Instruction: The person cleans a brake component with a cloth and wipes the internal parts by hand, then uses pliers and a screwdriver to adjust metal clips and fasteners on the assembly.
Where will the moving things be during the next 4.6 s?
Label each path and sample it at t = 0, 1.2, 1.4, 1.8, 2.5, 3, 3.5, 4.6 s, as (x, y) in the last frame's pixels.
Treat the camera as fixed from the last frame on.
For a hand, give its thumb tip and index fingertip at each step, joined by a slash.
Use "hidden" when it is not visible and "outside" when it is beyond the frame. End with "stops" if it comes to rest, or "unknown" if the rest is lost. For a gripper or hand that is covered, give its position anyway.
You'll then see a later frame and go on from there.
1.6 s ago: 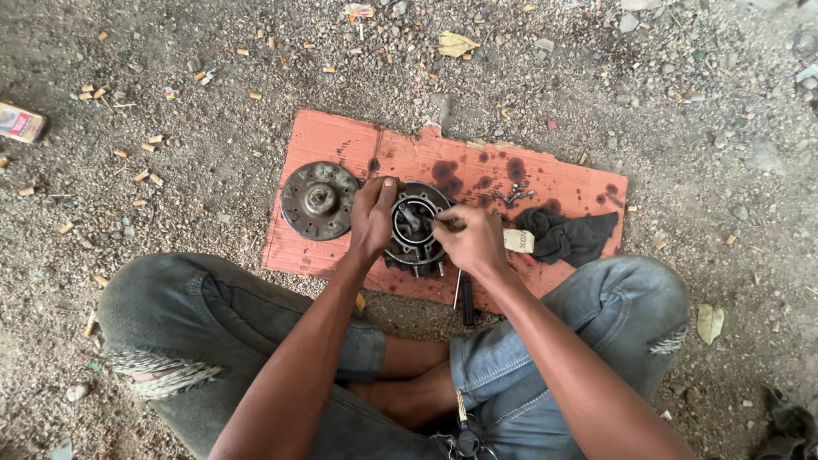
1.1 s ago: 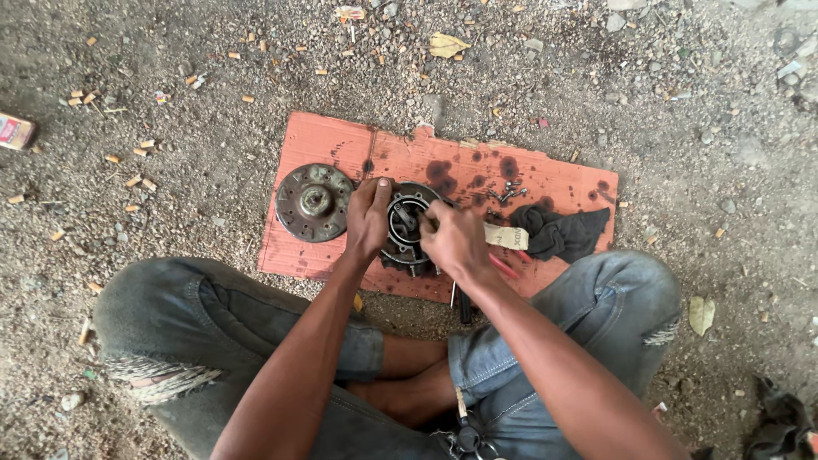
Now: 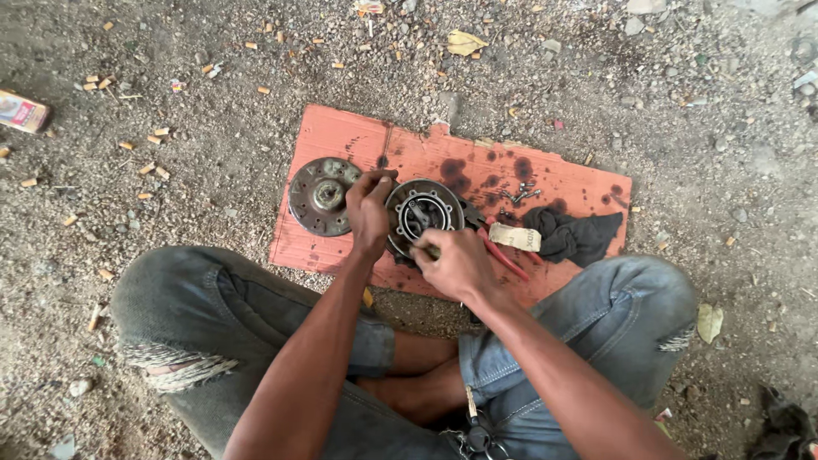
round dark metal housing: (423, 217) (415, 218) (413, 223) (419, 215) (421, 218) (424, 217) (423, 222) (425, 197)
slim yellowish scraper tool: (428, 249) hidden hidden (422, 243) (430, 255) (435, 260) (425, 267) (467, 214)
left hand: (384, 182)/(391, 178) (387, 180)/(395, 178) (383, 178)/(393, 177) (372, 173)/(392, 176) (404, 194)/(394, 175) (406, 191)/(395, 175) (408, 194)/(396, 181) (416, 211)/(372, 202)
right hand: (418, 253)/(417, 252) (433, 243)/(423, 245) (434, 236)/(430, 239) (421, 253)/(419, 251) (447, 271)/(444, 269) (435, 269)/(443, 264) (431, 270)/(440, 261) (474, 228)/(472, 224)

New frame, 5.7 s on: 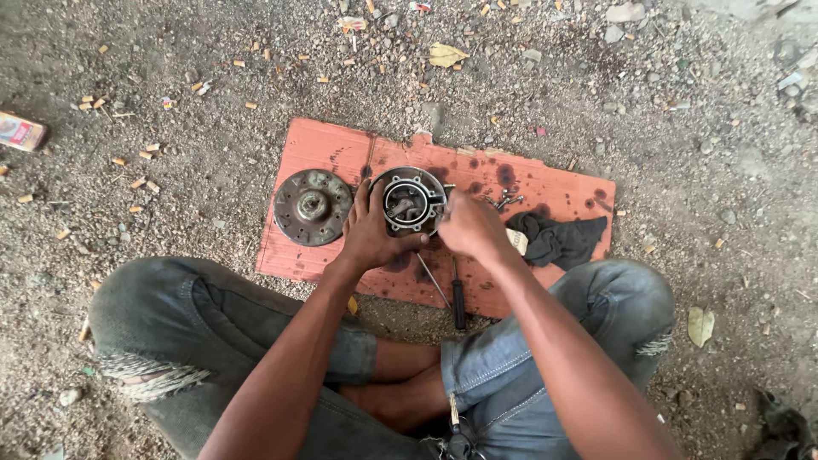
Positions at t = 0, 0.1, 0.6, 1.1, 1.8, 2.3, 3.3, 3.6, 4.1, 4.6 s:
round dark metal housing: (409, 202) (412, 200) (411, 201) (411, 202) (410, 199) (412, 206) (412, 207) (415, 207) (409, 219) (413, 234)
slim yellowish scraper tool: hidden hidden (439, 226) (459, 214) (450, 212) (449, 223) (454, 204) (454, 217) (473, 220) (468, 226)
left hand: (427, 242)/(379, 178) (427, 241)/(379, 177) (428, 241)/(378, 176) (425, 243)/(379, 178) (425, 243)/(379, 176) (431, 247)/(376, 184) (435, 252)/(375, 195) (436, 251)/(377, 199) (407, 257)/(384, 178) (412, 226)/(381, 189)
right hand: (458, 219)/(457, 210) (454, 229)/(454, 223) (450, 222)/(452, 216) (453, 228)/(461, 223) (464, 224)/(462, 223) (451, 228)/(452, 227) (455, 217)/(457, 217) (451, 221)/(461, 227) (460, 223)/(462, 214) (457, 229)/(462, 220)

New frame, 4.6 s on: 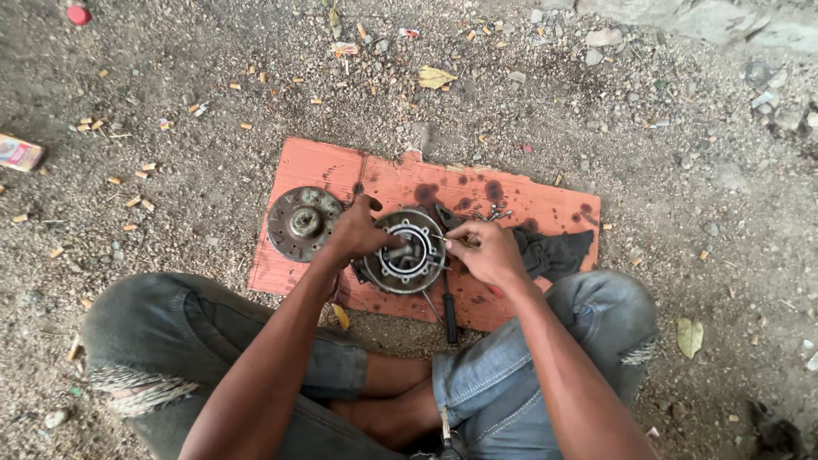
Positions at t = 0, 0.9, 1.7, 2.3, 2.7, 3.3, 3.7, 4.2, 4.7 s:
round dark metal housing: (405, 250) (411, 231) (407, 219) (414, 219) (409, 218) (414, 218) (410, 218) (389, 169) (401, 203)
slim yellowish scraper tool: (458, 241) (468, 246) (467, 235) (466, 238) (464, 237) (465, 239) (500, 228) (495, 318) (495, 318)
left hand: (403, 242)/(373, 207) (405, 249)/(384, 211) (396, 243)/(383, 196) (404, 239)/(387, 191) (400, 242)/(386, 194) (405, 242)/(390, 191) (401, 247)/(381, 201) (374, 198)/(359, 151) (375, 229)/(390, 189)
right hand: (447, 245)/(451, 236) (452, 248)/(454, 239) (455, 237)/(455, 232) (451, 236)/(453, 231) (448, 235)/(447, 229) (458, 240)/(455, 236) (494, 227)/(499, 224) (466, 260)/(474, 251) (440, 244)/(450, 240)

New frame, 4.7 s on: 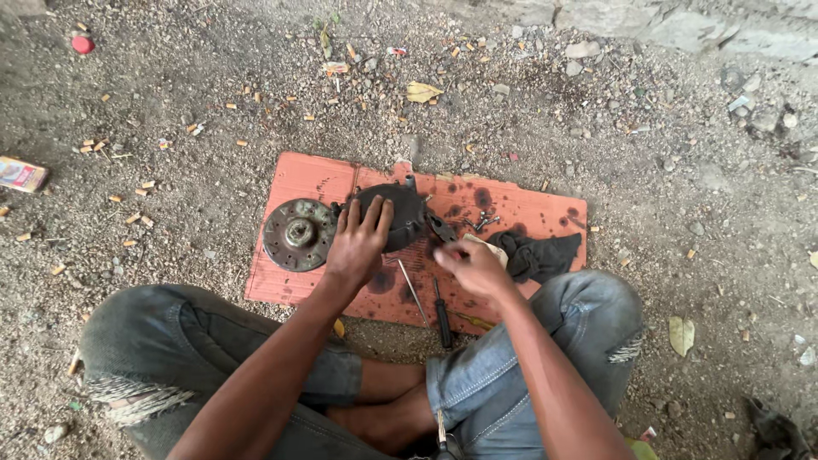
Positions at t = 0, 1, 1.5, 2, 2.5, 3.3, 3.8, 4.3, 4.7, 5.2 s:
round dark metal housing: (394, 215) (431, 243) (445, 232) (450, 232) (440, 249) (433, 242) (410, 213) (413, 194) (400, 202) (384, 216)
beige piece of sandpaper: (491, 250) (491, 250) (491, 250) (491, 250) (491, 250) (491, 250) (491, 250) (491, 250) (491, 250) (468, 242)
left hand: (369, 240)/(383, 201) (400, 224)/(403, 226) (410, 214)/(418, 215) (416, 215)/(423, 217) (412, 231)/(416, 234) (398, 223)/(403, 234) (363, 216)/(376, 235) (398, 223)/(376, 205) (374, 214)/(373, 224) (365, 233)/(344, 225)
right hand: (432, 252)/(442, 250) (450, 248)/(433, 258) (459, 257)/(460, 254) (459, 256)/(463, 250) (453, 266)/(440, 279) (455, 248)/(456, 278) (426, 237)/(438, 213) (433, 246)/(446, 190) (439, 235)/(451, 182) (468, 251)/(489, 225)

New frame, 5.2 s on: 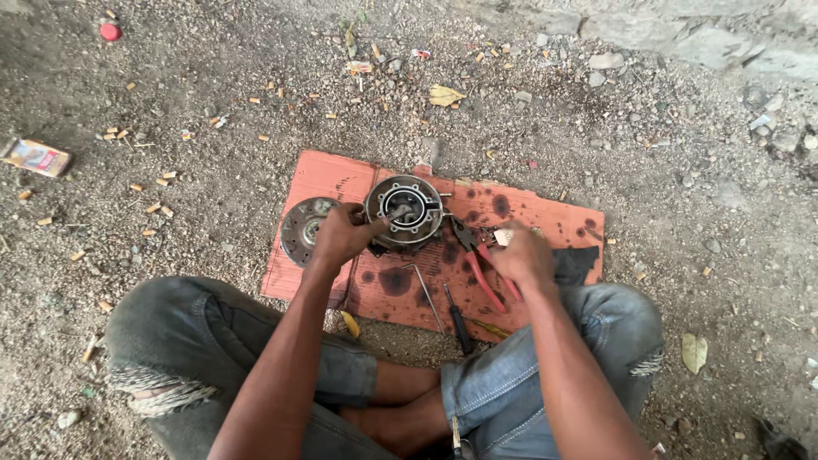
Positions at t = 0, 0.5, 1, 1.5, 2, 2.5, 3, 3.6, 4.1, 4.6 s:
beige piece of sandpaper: (504, 236) (501, 208) (481, 205) (459, 201) (435, 197) (439, 181) (448, 181) (434, 187) (433, 175) (431, 176)
left hand: (386, 226)/(365, 217) (415, 255)/(369, 192) (419, 253)/(394, 185) (421, 253)/(396, 186) (420, 254)/(395, 187) (420, 254)/(396, 187) (420, 254)/(397, 187) (420, 256)/(395, 191) stops
right hand: (485, 251)/(507, 227) (503, 205)/(499, 190) (435, 193)/(436, 193) (452, 212)/(440, 205) (438, 214)/(420, 214) (450, 212)/(427, 209) (458, 223)/(441, 214) (442, 218)/(426, 216) stops

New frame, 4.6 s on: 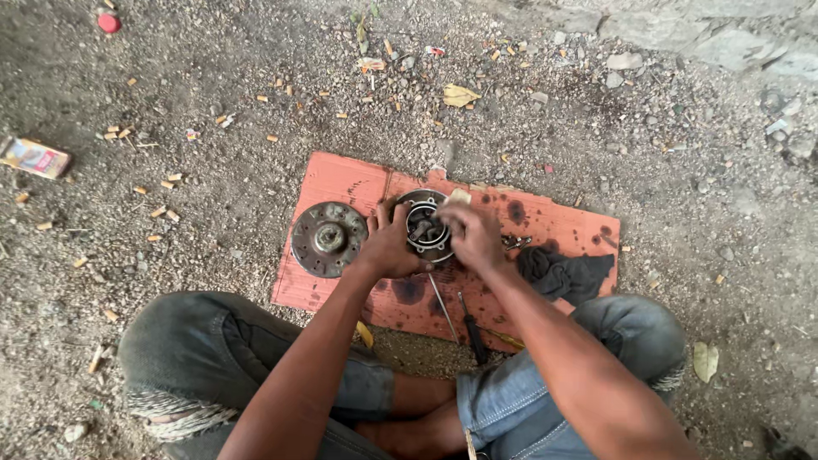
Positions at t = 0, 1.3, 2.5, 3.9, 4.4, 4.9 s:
beige piece of sandpaper: (456, 201) (455, 223) (448, 216) (450, 220) (448, 213) (447, 211)

